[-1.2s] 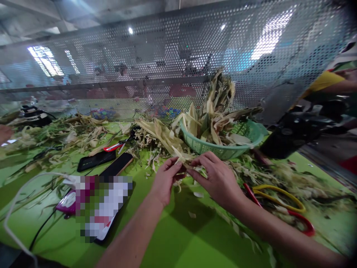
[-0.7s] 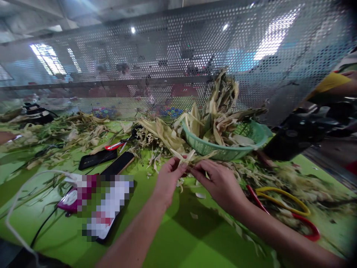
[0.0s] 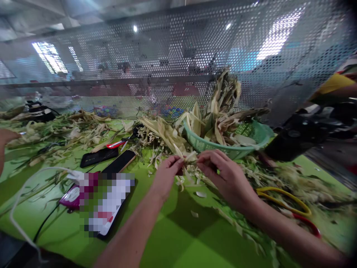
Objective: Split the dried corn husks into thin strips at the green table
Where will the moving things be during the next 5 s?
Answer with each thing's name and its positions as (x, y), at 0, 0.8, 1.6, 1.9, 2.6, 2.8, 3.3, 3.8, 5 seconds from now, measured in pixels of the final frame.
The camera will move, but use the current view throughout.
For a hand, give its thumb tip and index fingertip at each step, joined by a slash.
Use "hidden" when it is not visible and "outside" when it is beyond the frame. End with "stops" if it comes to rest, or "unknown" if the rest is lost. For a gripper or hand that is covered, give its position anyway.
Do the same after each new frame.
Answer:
pale dried corn husk piece: (189, 159) (191, 165) (192, 164) (194, 166) (193, 167) (193, 167) (194, 166) (192, 165) (192, 164)
left hand: (186, 160)/(187, 162) (197, 173)/(193, 168) (196, 169)/(194, 165) (200, 173)/(197, 167) (198, 172)/(196, 168) (200, 173)/(199, 170) (197, 170)/(198, 167) (198, 169)/(197, 168) (193, 166)/(192, 166)
right hand: (198, 166)/(198, 168) (198, 162)/(202, 167) (198, 164)/(202, 168) (201, 162)/(205, 167) (197, 164)/(197, 164) (199, 165)/(200, 165) (200, 159)/(200, 163) (198, 165)/(201, 171) (198, 162)/(197, 163)

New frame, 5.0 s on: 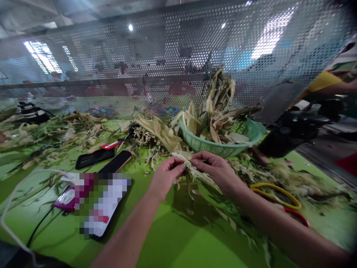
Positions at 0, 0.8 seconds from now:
right hand: (193, 160)/(192, 161) (187, 167)/(182, 163)

